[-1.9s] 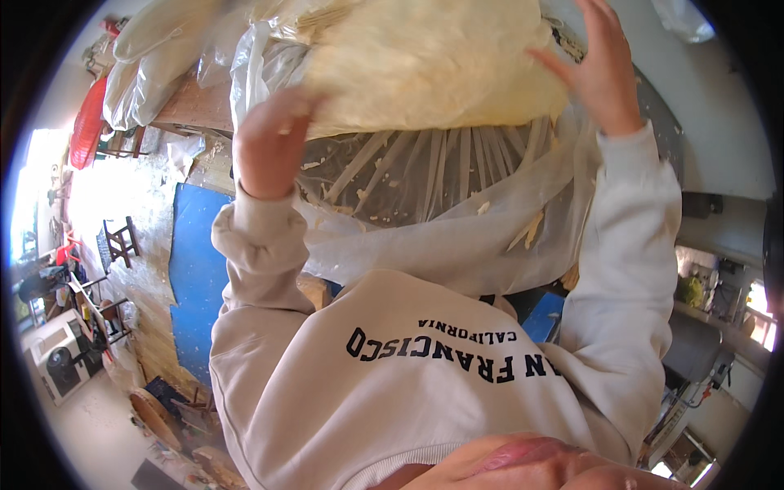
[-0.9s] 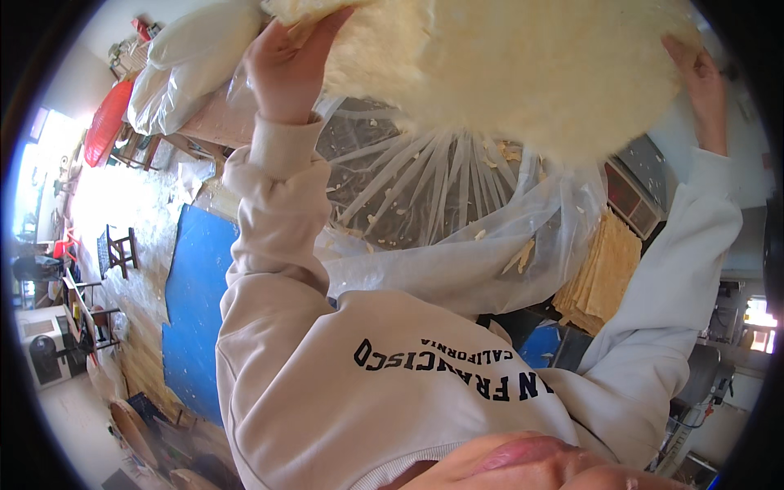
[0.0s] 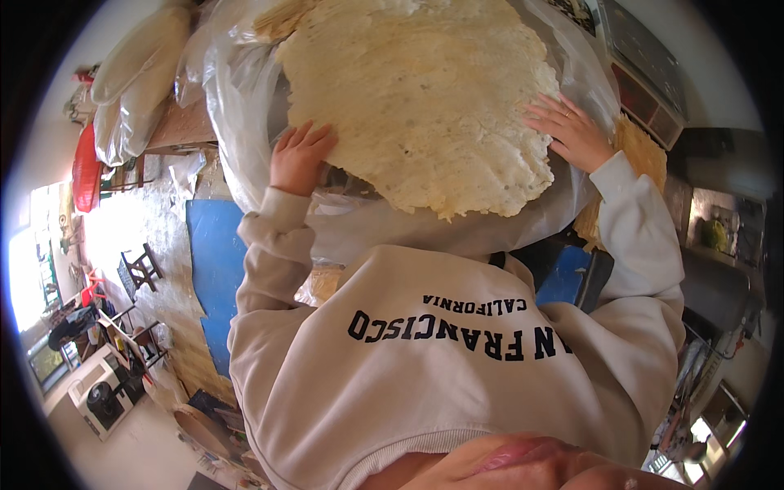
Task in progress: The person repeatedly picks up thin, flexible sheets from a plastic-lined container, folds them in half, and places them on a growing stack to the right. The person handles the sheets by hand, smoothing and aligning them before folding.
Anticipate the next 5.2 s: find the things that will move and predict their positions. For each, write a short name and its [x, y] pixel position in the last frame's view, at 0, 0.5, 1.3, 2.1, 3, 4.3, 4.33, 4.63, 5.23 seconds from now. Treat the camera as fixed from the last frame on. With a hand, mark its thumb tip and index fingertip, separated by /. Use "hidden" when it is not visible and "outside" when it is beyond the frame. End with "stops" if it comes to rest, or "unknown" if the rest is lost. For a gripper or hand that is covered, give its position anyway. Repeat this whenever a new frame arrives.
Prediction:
thin pale yellow sheet: [419, 98] [419, 71] [423, 87] [437, 111] [452, 98] [452, 119] [454, 112] [460, 87] [460, 94]
left hand: [318, 158]/[334, 137] [318, 121]/[306, 121] [397, 158]/[401, 119] [367, 91]/[368, 107] [423, 136]/[401, 92] [413, 91]/[417, 114] [404, 78]/[414, 104] [380, 61]/[380, 56] [418, 113]/[439, 109]
right hand: [560, 140]/[527, 121] [535, 86]/[550, 100] [458, 129]/[460, 96] [400, 182]/[395, 155] [441, 176]/[440, 150] [481, 159]/[464, 141] [488, 151]/[472, 137] [503, 138]/[483, 133] [486, 139]/[464, 135]

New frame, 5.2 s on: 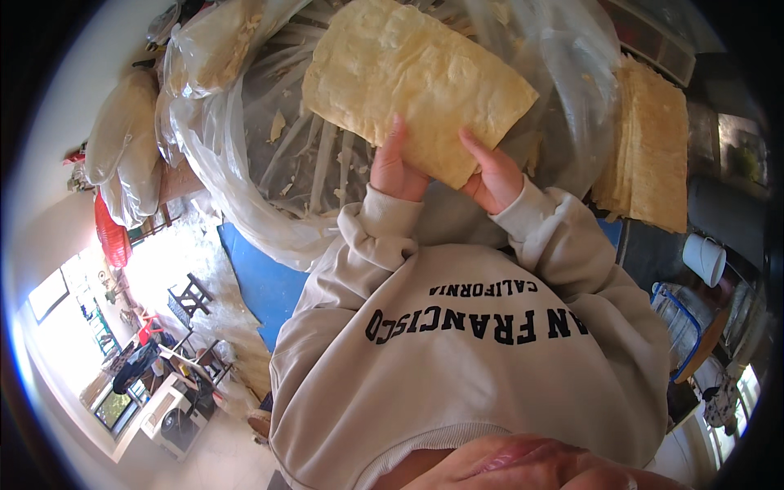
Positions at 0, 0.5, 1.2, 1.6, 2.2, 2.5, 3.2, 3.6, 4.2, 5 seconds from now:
thin pale yellow sheet: [416, 92] [662, 142] [644, 136] [660, 119] stops
translucent plastic bag with crumbs: [331, 159] [331, 159] [331, 159] [331, 159] [389, 110] [388, 82] [173, 325] [235, 304] [308, 275] [202, 330]
large plastic bag of round sheets: [125, 145] [125, 145] [125, 145] [125, 145] [125, 145] [125, 145] [125, 145] [125, 145] [166, 136] [153, 171]
left hand: [387, 117]/[413, 101] [655, 133]/[656, 121] [644, 202]/[654, 161] [439, 101]/[418, 61] [227, 172]/[232, 155] [361, 202]/[329, 141] [174, 384]/[163, 395] [231, 317]/[220, 323] [307, 307]/[302, 308] [193, 355]/[186, 354]
right hand: [469, 124]/[447, 123] [669, 210]/[675, 184] [664, 221]/[679, 214] [613, 213]/[618, 200] [553, 162]/[555, 125] [409, 250]/[396, 225] [387, 218]/[368, 201] [265, 92]/[246, 99] [157, 132]/[167, 144] [164, 79]/[178, 59]

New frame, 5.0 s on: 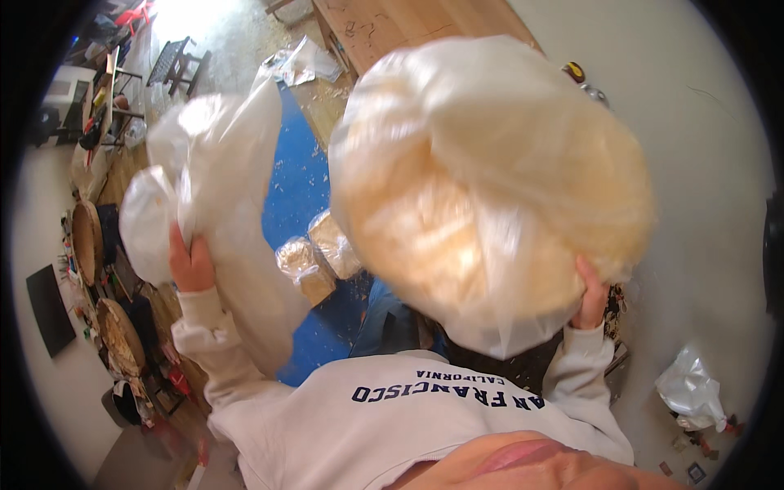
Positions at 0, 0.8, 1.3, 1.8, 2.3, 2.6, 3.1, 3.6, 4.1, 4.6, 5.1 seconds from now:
translucent plastic bag with crumbs: [220, 208] [427, 43] stops
large plastic bag of round sheets: [490, 196] [515, 215] [559, 378] [525, 334] [535, 359] [545, 388] [543, 380] [557, 390] [559, 364] [559, 364] [552, 430]
left hand: [197, 235]/[185, 214] [358, 224]/[369, 232] [445, 298]/[445, 273] [475, 268]/[465, 244] [545, 277]/[567, 268] [565, 245]/[569, 236] [567, 291]/[589, 284] [617, 289]/[622, 278] [640, 184]/[639, 176] [506, 106]/[494, 93] [568, 360]/[579, 360]
right hand: [579, 256]/[583, 238] [545, 298]/[559, 267] [568, 398]/[574, 389] [526, 386]/[545, 379] [528, 338]/[535, 332] [617, 439]/[624, 430] [625, 438]/[632, 422] [645, 439]/[650, 428] [626, 386]/[638, 391] [572, 400]/[585, 386] [518, 427]/[528, 415]

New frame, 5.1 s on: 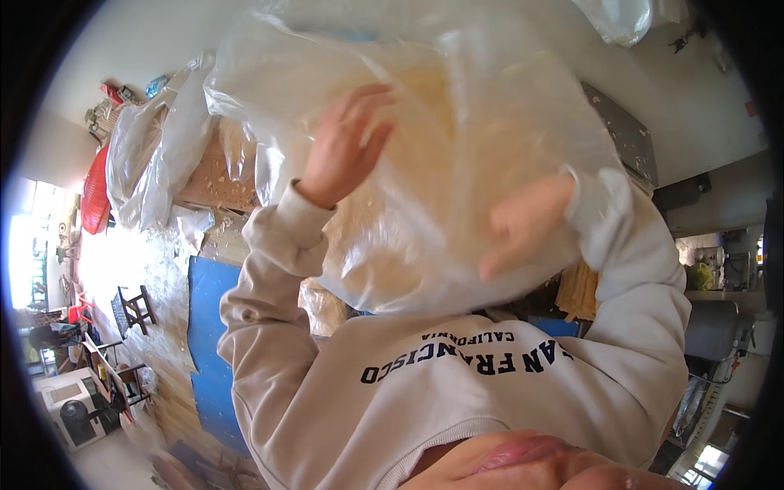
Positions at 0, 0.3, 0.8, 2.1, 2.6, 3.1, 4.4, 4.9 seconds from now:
large plastic bag of round sheets: [429, 171] [451, 201] [427, 227] [392, 195] [398, 176] [405, 179] [424, 206] [424, 206]
thin pale yellow sheet: hidden [412, 196] [412, 196] [412, 196] [412, 196] [412, 196] [403, 185] [379, 86]
left hand: [391, 123]/[392, 105] [354, 258]/[347, 253] [385, 294]/[370, 271] [312, 277]/[315, 261] [302, 75]/[285, 54] [305, 74]/[290, 71] [385, 263]/[387, 248] outside
right hand: [501, 259]/[520, 237] [530, 224]/[537, 206] [487, 312]/[487, 294] [531, 178]/[526, 160] [486, 75]/[496, 52] [479, 74]/[486, 66] [480, 259]/[486, 219] [482, 264]/[486, 240]

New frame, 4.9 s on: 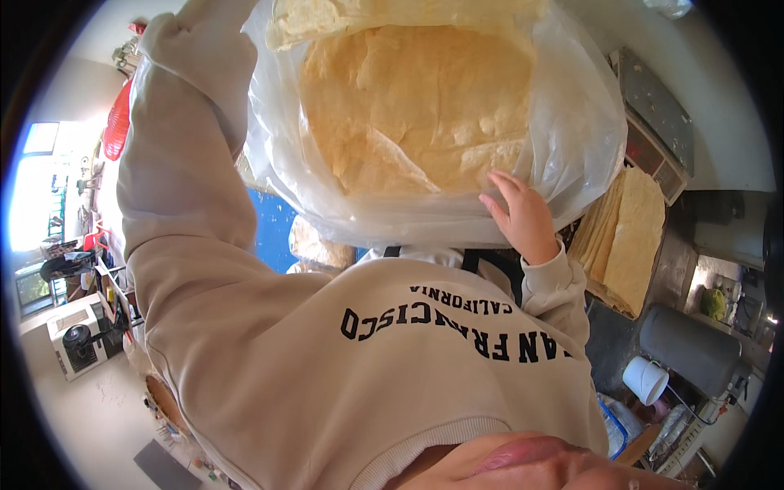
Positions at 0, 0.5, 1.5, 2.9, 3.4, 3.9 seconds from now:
thin pale yellow sheet: [404, 15] [456, 23] [421, 132] hidden hidden [480, 99]
right hand: [486, 197]/[495, 173] [441, 145]/[485, 85] [487, 224]/[469, 212] unknown

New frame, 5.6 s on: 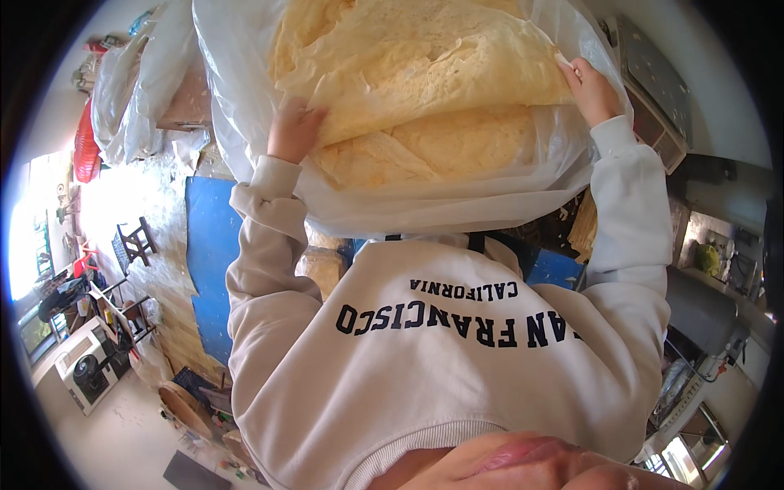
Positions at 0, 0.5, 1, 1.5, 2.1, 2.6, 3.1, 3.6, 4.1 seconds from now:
thin pale yellow sheet: [435, 73] [429, 70] [433, 74] [446, 61] [453, 70] [423, 76] [441, 111] [443, 113] [449, 111]
left hand: [324, 108]/[311, 111] [323, 104]/[307, 106] [366, 88]/[356, 73] [426, 44]/[414, 38] [452, 91]/[430, 44] [330, 138]/[338, 114] [375, 229]/[400, 209] [410, 150]/[416, 144] [406, 110]/[417, 109]
right hand: [561, 65]/[572, 70] [540, 54]/[549, 37] [462, 97]/[469, 65] [461, 95]/[462, 67] [491, 98]/[503, 65] [545, 94]/[526, 79] [484, 110]/[472, 80] [389, 210]/[381, 161] [407, 196]/[389, 163]

